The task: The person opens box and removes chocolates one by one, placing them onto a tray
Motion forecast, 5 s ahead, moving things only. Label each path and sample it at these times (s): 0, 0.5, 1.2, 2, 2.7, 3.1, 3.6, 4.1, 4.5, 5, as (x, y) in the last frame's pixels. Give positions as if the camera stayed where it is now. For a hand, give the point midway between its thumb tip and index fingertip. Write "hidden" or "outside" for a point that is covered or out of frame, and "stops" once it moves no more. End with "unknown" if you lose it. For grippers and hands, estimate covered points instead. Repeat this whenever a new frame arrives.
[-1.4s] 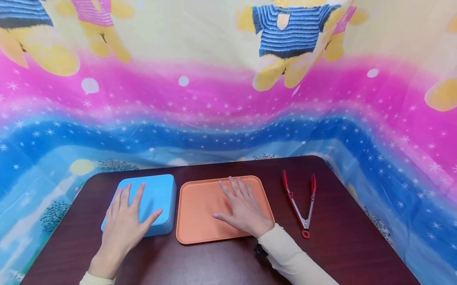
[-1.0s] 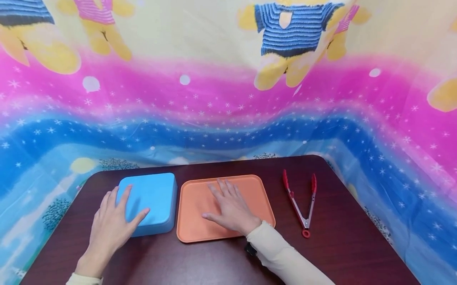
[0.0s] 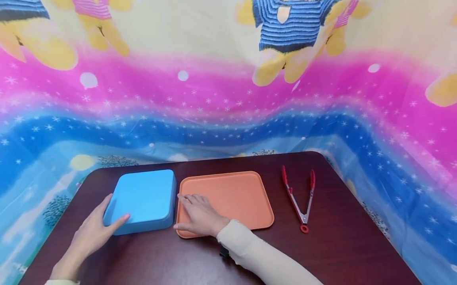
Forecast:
blue box lid: (141, 197) (141, 197) (140, 199) (140, 211) (137, 217) stops
blue box base: (142, 207) (142, 207) (141, 208) (141, 219) (138, 226) stops
left hand: (119, 203) (117, 210) (116, 214) (113, 228) (110, 236) stops
right hand: (178, 210) (171, 213) (170, 214) (169, 225) (169, 229) (168, 226) stops

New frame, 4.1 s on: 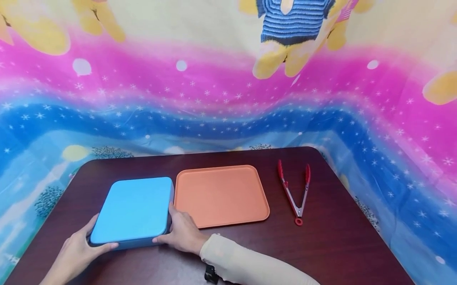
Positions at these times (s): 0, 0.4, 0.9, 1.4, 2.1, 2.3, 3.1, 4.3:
blue box lid: (134, 209) (134, 209) (134, 209) (134, 206) (134, 200) (134, 200) (134, 196) (140, 198)
left hand: (106, 227) (107, 228) (107, 227) (108, 223) (110, 218) (109, 216) (108, 209) (104, 205)
right hand: (162, 220) (161, 219) (162, 219) (163, 216) (162, 209) (162, 207) (164, 202) (176, 196)

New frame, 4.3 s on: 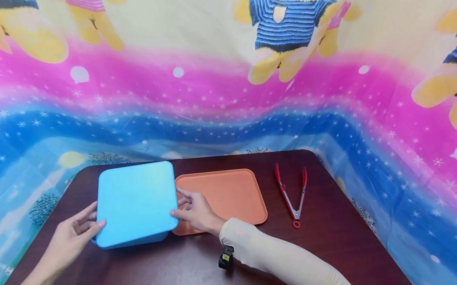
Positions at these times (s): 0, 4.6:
blue box lid: (137, 203) (111, 261)
left hand: (101, 211) (70, 250)
right hand: (173, 200) (152, 263)

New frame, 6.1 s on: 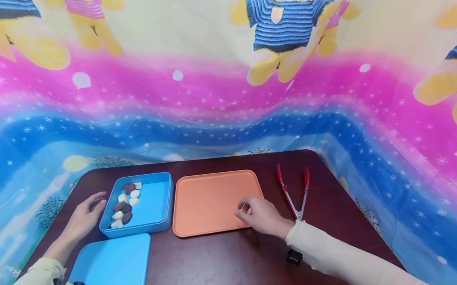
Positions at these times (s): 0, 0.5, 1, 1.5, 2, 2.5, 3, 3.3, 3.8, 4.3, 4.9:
red-tipped metal tongs: (295, 195) (295, 195) (295, 195) (295, 195) (295, 195) (297, 188) (288, 174) (273, 173) (253, 175) (222, 182) (200, 186)
right hand: (238, 213) (260, 198) (281, 185) (302, 184) (298, 196) (299, 194) (293, 179) (281, 180) (262, 183) (234, 187) (213, 193)

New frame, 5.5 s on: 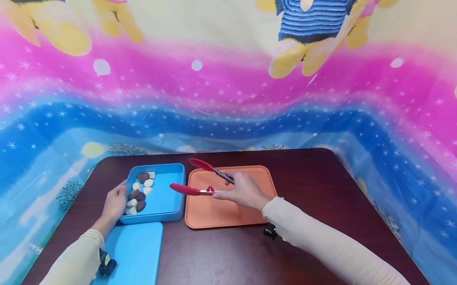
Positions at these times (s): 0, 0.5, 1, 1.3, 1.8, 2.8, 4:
red-tipped metal tongs: (208, 181) (200, 181) (193, 183) (190, 185) (182, 190) (172, 194) (170, 193)
right hand: (218, 187) (211, 188) (205, 189) (201, 190) (192, 192) (181, 197) (178, 198)

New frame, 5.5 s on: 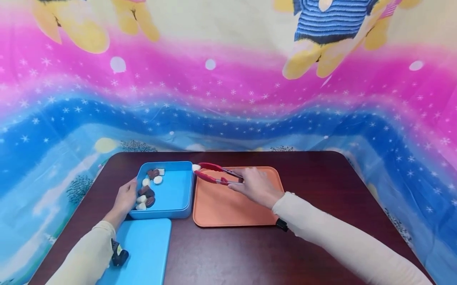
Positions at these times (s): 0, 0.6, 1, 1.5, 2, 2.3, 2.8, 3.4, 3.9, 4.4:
red-tipped metal tongs: (223, 176) (233, 180) (233, 179) (232, 172) (218, 173) (208, 177) (194, 183) (185, 189) (177, 190) (172, 191)
white heart-shaped chocolate: (196, 168) (209, 173) stops
right hand: (230, 180) (242, 189) (243, 187) (242, 181) (229, 182) (219, 183) (201, 186) (193, 194) (185, 196) (181, 199)

